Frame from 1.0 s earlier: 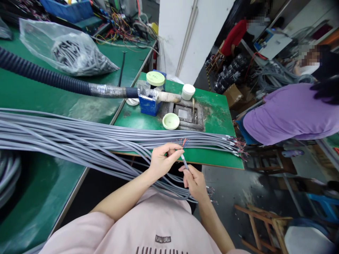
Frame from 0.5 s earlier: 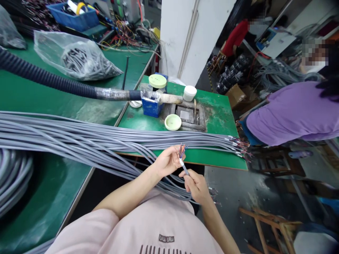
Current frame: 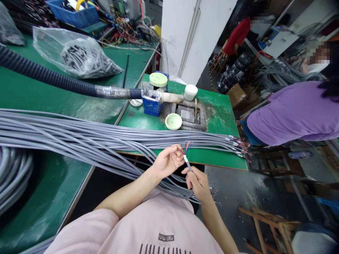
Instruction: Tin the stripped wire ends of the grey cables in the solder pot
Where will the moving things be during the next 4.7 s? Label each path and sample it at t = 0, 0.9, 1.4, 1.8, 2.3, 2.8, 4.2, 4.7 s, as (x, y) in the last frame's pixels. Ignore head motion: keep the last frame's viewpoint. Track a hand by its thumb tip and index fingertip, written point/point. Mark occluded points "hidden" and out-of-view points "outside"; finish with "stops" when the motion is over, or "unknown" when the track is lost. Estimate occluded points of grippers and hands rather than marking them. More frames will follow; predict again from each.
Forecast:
grey cable with stripped wire ends: (188, 164) (185, 166) (184, 164) (192, 159) (195, 151) (200, 151) (205, 144) (205, 144)
left hand: (178, 147)/(180, 149) (182, 149)/(180, 152) (183, 150)/(180, 152) (191, 155)/(187, 158) (174, 143)/(173, 145) (167, 140)/(168, 140) stops
right hand: (188, 172)/(183, 175) (186, 173)/(180, 178) (184, 171)/(178, 170) (187, 154)/(183, 150) (190, 149)/(188, 155) (175, 119)/(180, 124) (192, 112)/(193, 116) (192, 113)/(192, 115)

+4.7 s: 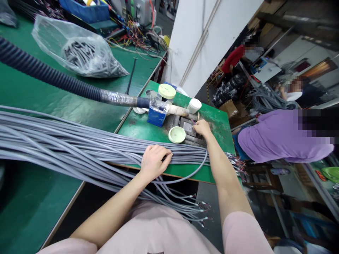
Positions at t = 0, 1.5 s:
grey cable with stripped wire ends: (204, 159) (211, 178)
right hand: (194, 127)/(194, 129) (201, 148)/(205, 157)

